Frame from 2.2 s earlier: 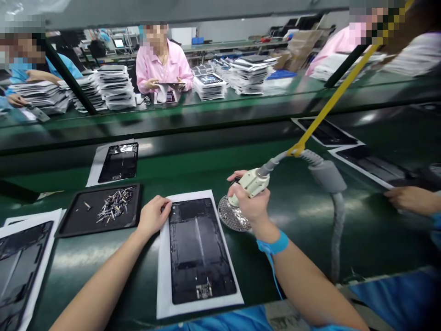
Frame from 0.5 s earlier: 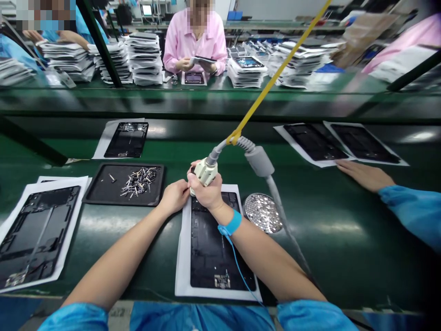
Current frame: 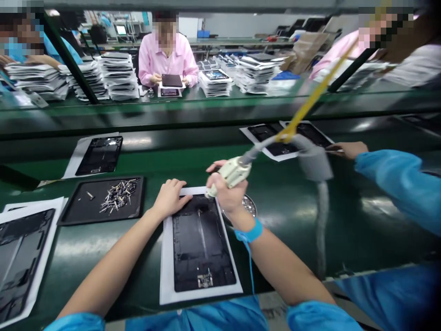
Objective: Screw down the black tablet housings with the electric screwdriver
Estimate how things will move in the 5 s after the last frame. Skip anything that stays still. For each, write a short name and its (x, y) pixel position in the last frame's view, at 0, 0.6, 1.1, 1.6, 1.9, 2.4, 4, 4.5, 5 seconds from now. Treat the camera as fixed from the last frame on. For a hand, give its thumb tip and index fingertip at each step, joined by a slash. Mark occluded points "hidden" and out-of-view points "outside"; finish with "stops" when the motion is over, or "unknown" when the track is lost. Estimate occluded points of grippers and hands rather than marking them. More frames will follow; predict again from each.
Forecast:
pale green electric screwdriver: (231, 174) (249, 174) (247, 175) (221, 212) (221, 212) (226, 205) (243, 199) (234, 175) (243, 175)
black tablet housing on white sheet: (202, 243) (197, 205) (197, 205) (193, 202) (193, 203) (195, 203) (140, 143) stops
black tablet housing on white sheet: (99, 155) (99, 155) (99, 155) (99, 155) (99, 155) (99, 155) (50, 154) (102, 156) (210, 162)
left hand: (186, 195)/(185, 190) (189, 171)/(187, 174) (189, 171)/(188, 174) (191, 171)/(190, 173) (192, 170)/(190, 172) (171, 212)/(165, 216) (74, 166)/(68, 168) unknown
right hand: (209, 174)/(212, 167) (231, 173)/(235, 168) (232, 172)/(236, 167) (200, 219)/(201, 205) (201, 217)/(202, 204) (207, 208)/(207, 199) (223, 193)/(221, 189) (218, 182)/(226, 168) (168, 196)/(174, 163)

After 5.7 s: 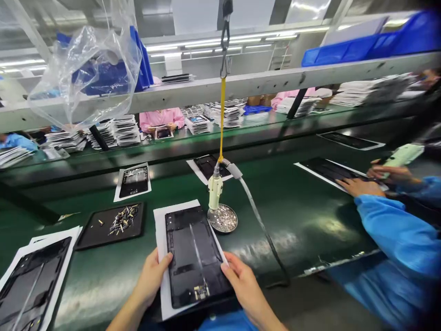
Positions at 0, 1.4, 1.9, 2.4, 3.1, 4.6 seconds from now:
black tablet housing on white sheet: (194, 256) (197, 266) stops
left hand: (173, 253)/(173, 250) (136, 237)/(138, 243) (107, 220)/(109, 222) (169, 220)/(172, 221) (178, 239)/(173, 228) (169, 221)/(172, 225)
right hand: (220, 262)/(214, 256) (230, 261)/(228, 254) (231, 255)/(229, 253) (205, 186)/(208, 182) (211, 195)/(213, 192) (207, 191)/(210, 187)

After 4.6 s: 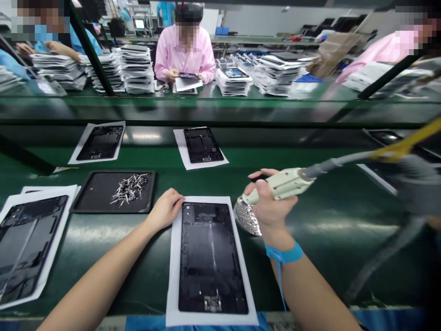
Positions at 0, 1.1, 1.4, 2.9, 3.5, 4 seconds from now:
pale green electric screwdriver: (281, 186) (173, 190) hidden (292, 172) (243, 237) (236, 243)
black tablet housing on white sheet: (211, 256) (211, 256) (211, 256) (210, 223) stops
left hand: (182, 200)/(185, 204) (183, 201)/(186, 206) (181, 199)/(185, 202) (205, 180)/(203, 183) (208, 180)/(206, 183) (209, 180)/(207, 183)
right hand: (252, 179)/(258, 174) (176, 192)/(182, 182) (227, 178)/(230, 169) (261, 173)/(267, 169) (229, 248)/(222, 225) (223, 254)/(217, 230)

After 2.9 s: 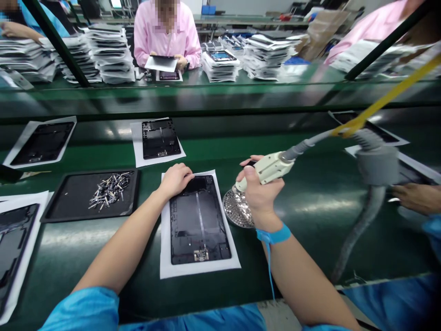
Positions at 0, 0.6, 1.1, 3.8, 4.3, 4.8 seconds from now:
pale green electric screwdriver: (269, 169) (237, 242) (236, 248) (250, 198) (264, 187) (263, 191)
black tablet housing on white sheet: (198, 220) (200, 215) (201, 216) (167, 138) stops
black tablet housing on white sheet: (160, 139) (160, 139) (160, 139) (144, 134) (196, 245) (202, 254)
left hand: (193, 175)/(191, 178) (196, 174)/(194, 178) (197, 175)/(195, 177) (140, 149)/(143, 150) (220, 300)/(222, 302) (148, 199)/(150, 202)
right hand: (246, 165)/(253, 160) (212, 251)/(205, 225) (207, 256)/(202, 230) (229, 196)/(229, 190) (243, 185)/(242, 182) (239, 187)/(241, 183)

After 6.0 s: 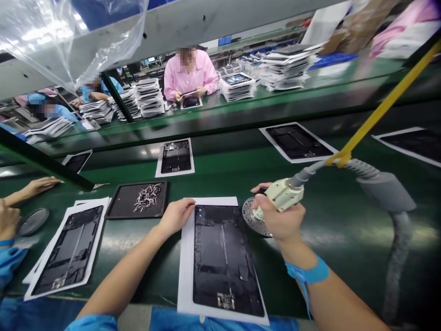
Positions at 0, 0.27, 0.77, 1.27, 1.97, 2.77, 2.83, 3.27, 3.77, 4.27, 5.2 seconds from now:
pale green electric screwdriver: (281, 197) (280, 198) (288, 196) (275, 194) (277, 191) (204, 189) (205, 189) (248, 182) (274, 190) (269, 187) (240, 226)
black tablet housing on white sheet: (224, 257) (224, 257) (224, 257) (224, 257) (224, 257) (224, 257) (224, 257) (224, 257) (222, 239) (218, 217) (216, 214)
left hand: (192, 206)/(196, 206) (194, 208)/(197, 211) (197, 214)/(199, 214) (196, 216)/(200, 214) (194, 208)/(199, 208) (195, 207)/(200, 211) (195, 207)/(199, 211) (192, 208)/(197, 210) (214, 192)/(212, 195) (212, 180)/(211, 183) (215, 179)/(213, 181)
right hand: (255, 194)/(258, 190) (253, 195)/(258, 190) (257, 193)/(262, 189) (250, 192)/(255, 187) (251, 188)/(255, 185) (187, 194)/(193, 185) (187, 194)/(192, 185) (226, 184)/(230, 175) (251, 187)/(257, 179) (247, 186)/(253, 178) (224, 233)/(221, 214)

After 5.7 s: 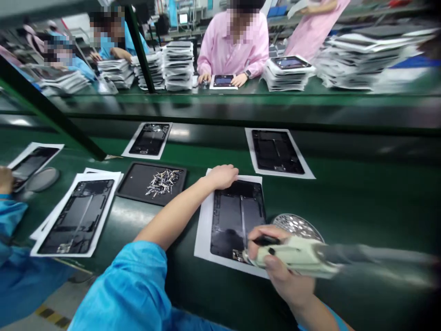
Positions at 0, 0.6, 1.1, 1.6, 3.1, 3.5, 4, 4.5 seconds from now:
pale green electric screwdriver: (293, 257) (342, 244) (360, 251) hidden (355, 226) stops
black tablet housing on white sheet: (237, 221) (226, 134) (201, 147) stops
black tablet housing on white sheet: (276, 152) (276, 152) (271, 146) (256, 184) (235, 270) stops
left hand: (236, 177)/(233, 178) (217, 116)/(220, 114) (267, 170)/(266, 171) (240, 205)/(242, 204) (154, 191)/(154, 196) (155, 192)/(155, 195) (198, 209)/(193, 201) (206, 207)/(206, 200)
right hand: (265, 255)/(260, 233) (297, 232)/(296, 217) (309, 227)/(305, 219) unknown

